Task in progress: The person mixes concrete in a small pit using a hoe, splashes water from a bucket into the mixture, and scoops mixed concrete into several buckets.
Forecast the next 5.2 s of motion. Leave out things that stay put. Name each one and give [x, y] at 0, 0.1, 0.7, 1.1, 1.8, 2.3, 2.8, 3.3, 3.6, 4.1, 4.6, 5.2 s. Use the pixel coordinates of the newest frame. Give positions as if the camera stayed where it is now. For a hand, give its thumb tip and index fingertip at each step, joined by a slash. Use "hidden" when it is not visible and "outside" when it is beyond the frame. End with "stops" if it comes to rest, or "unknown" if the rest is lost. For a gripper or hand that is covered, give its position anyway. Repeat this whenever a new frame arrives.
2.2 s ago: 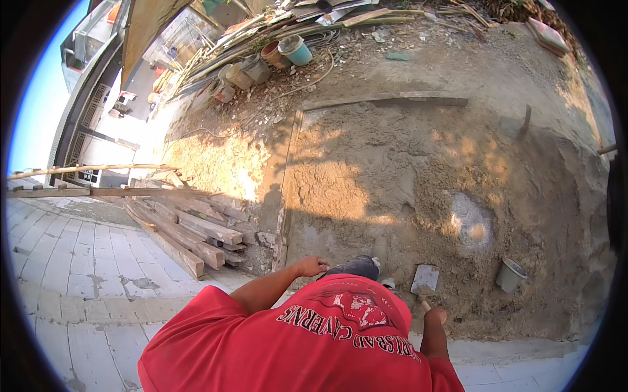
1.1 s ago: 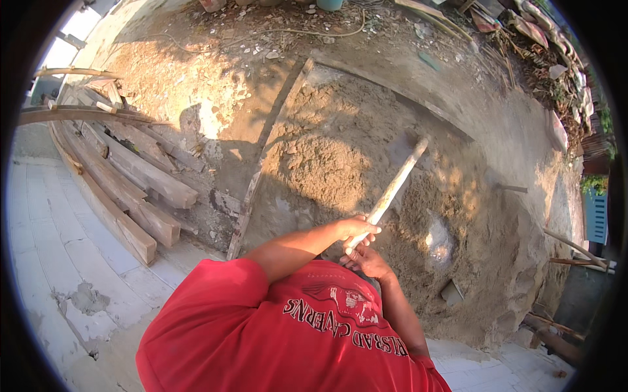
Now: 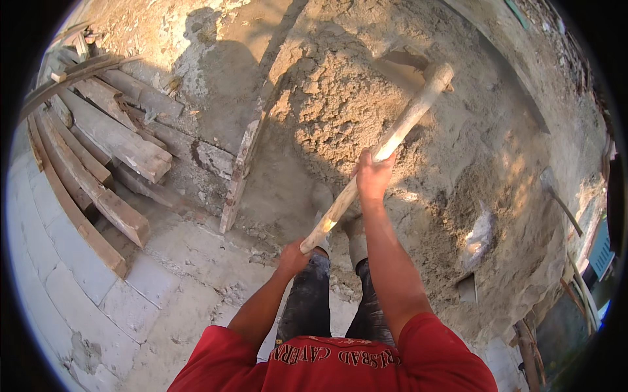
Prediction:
wooden-handled hoe with shiny blade: [397, 132] [409, 106] [493, 240] [490, 280] [480, 266] [470, 262] [471, 270] [517, 266] [493, 255] [499, 241] [512, 278] [475, 300]
left hand: [310, 249]/[304, 243] [327, 235]/[322, 227] [341, 298]/[333, 286] [408, 331]/[404, 319] [428, 318]/[422, 313] [428, 322]/[423, 317] [453, 294]/[448, 285] [479, 281]/[477, 272] [453, 293]/[449, 286] [466, 294]/[462, 294] [477, 283]/[475, 276] [455, 288]/[453, 281]
right hand: [365, 151]/[380, 148] [384, 117]/[398, 118] [452, 255]/[448, 255] [472, 288]/[471, 288] [470, 276]/[468, 276] [459, 270]/[458, 270] [464, 262]/[461, 263] [512, 262]/[509, 261] [486, 260]/[481, 259] [490, 244]/[487, 245] [508, 273]/[505, 274] [475, 292]/[473, 292]

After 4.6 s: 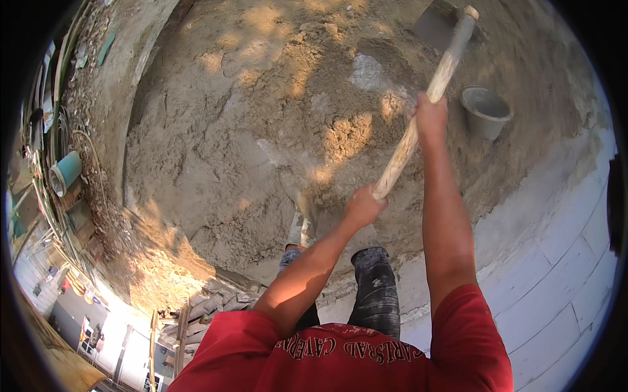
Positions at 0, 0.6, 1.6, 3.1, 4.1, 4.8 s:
wooden-handled hoe with shiny blade: [442, 76] [444, 178] [399, 177] [419, 123] [345, 24] [275, 68]
left hand: [384, 197]/[379, 187] [343, 259]/[340, 250] [342, 251]/[334, 249] [355, 267]/[347, 256] [349, 148]/[341, 144] [316, 211]/[308, 209]
right hand: [418, 94]/[424, 95] [414, 192]/[414, 194] [382, 181]/[380, 183] [390, 148]/[397, 148] [334, 44]/[340, 47] [266, 101]/[278, 94]

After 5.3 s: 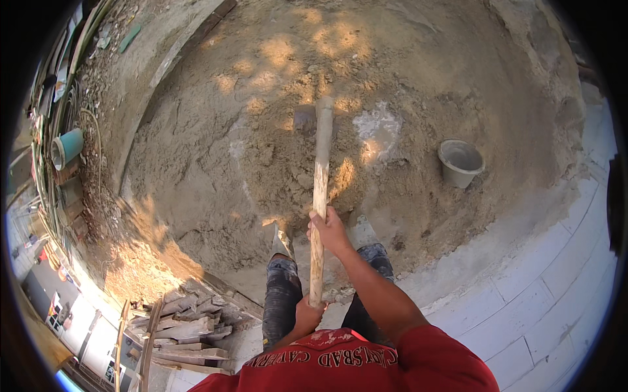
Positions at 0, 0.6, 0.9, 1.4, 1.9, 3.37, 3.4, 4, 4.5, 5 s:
wooden-handled hoe with shiny blade: [322, 171] [271, 41] [281, 25] [234, 26] [219, 49] [185, 48] stops
small gray plastic bucket: [460, 163] [453, 167] [454, 205] [503, 147] hidden [36, 140] [35, 143] [38, 200] [43, 230] [47, 223]
left hand: [326, 304]/[320, 301] [266, 84]/[245, 96] [273, 48]/[249, 49] [218, 45]/[207, 57] [219, 73]/[217, 80] [37, 141]/[43, 142] [37, 145]/[43, 147] [40, 194]/[46, 203] [46, 236]/[47, 237] [60, 242]/[64, 242]
right hand: [313, 212]/[315, 212] [460, 181]/[461, 184] [467, 226]/[474, 223] [530, 161]/[539, 158] unknown

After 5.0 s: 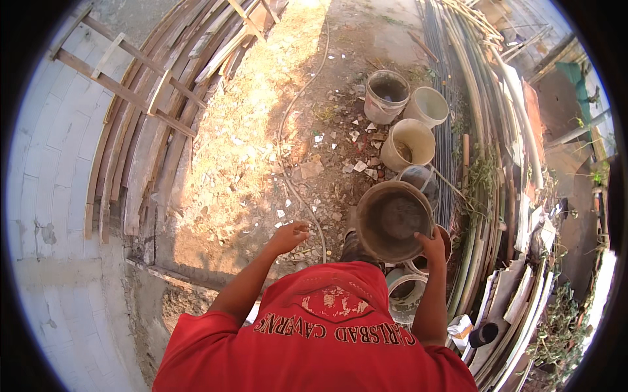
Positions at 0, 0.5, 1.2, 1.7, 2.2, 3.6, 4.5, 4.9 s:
small gray plastic bucket: [394, 221] [374, 177] [395, 74] [387, 91] [384, 100] [191, 161] [113, 248] [104, 273]
left hand: [309, 235]/[305, 225] [259, 266]/[260, 269] [318, 157]/[305, 173] [364, 142]/[336, 170] [364, 147]/[337, 178] [287, 264]/[288, 269] [169, 310]/[174, 311] [118, 319]/[122, 319]
right hand: [421, 233]/[423, 226] [393, 186]/[394, 184] [407, 77]/[413, 69] [390, 100]/[392, 90] [397, 101]/[398, 103] [204, 142]/[205, 145] [115, 238]/[118, 238] [99, 257]/[102, 258]

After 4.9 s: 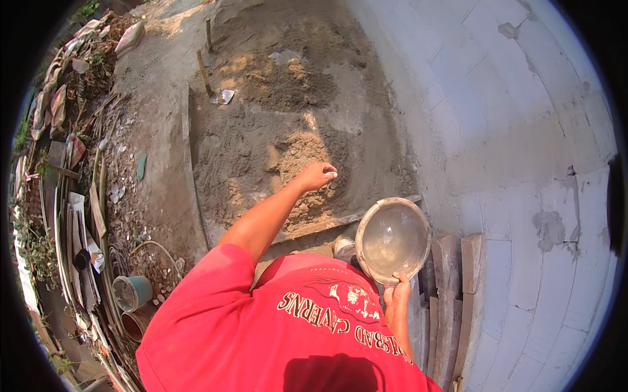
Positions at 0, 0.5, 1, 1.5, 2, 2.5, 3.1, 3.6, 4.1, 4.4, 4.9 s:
small gray plastic bucket: [392, 241] [430, 170] [391, 86] [373, 34] [344, 25] [342, 10] [342, 6] outside outside [343, 3] outside
left hand: [337, 178]/[335, 175] [297, 251]/[294, 251] [354, 98]/[362, 102] [324, 20]/[328, 20] [317, 59]/[322, 59] [285, 40]/[286, 43] [306, 17]/[311, 18] [322, 33]/[329, 33] outside [304, 44]/[311, 46] [278, 8]/[284, 6]
right hand: [398, 275]/[398, 267] [438, 200]/[436, 196] [420, 101]/[420, 103] [394, 44]/[392, 46] [361, 23]/[359, 23] [356, 12]/[353, 14] [362, 8]/[362, 10] outside/[364, 0] outside [361, 4]/[361, 6] outside

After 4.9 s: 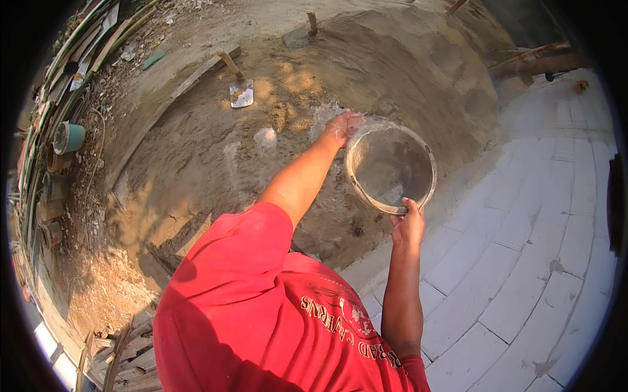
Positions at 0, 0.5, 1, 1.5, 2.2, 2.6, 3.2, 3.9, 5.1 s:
wooden-handled hoe with shiny blade: [235, 73] [235, 73] [235, 73] [245, 63] [311, 102] [337, 134] [275, 168] [352, 158] [310, 190]
small gray plastic bucket: [391, 168] [407, 208] [390, 217] [387, 212] stops
left hand: [353, 112]/[365, 119] [225, 233]/[222, 234] [227, 138]/[220, 134] [207, 58]/[198, 56] [264, 123]/[263, 115] [291, 149]/[290, 146] [209, 166]/[205, 163] [317, 165]/[314, 163] [270, 177]/[272, 173]
right hand: [409, 203]/[412, 198] [389, 230]/[389, 227] [384, 232]/[380, 233] [361, 219]/[359, 220] [301, 93]/[303, 98] [326, 125]/[325, 128] [259, 156]/[263, 164] [347, 146]/[351, 152] [314, 181]/[309, 184]

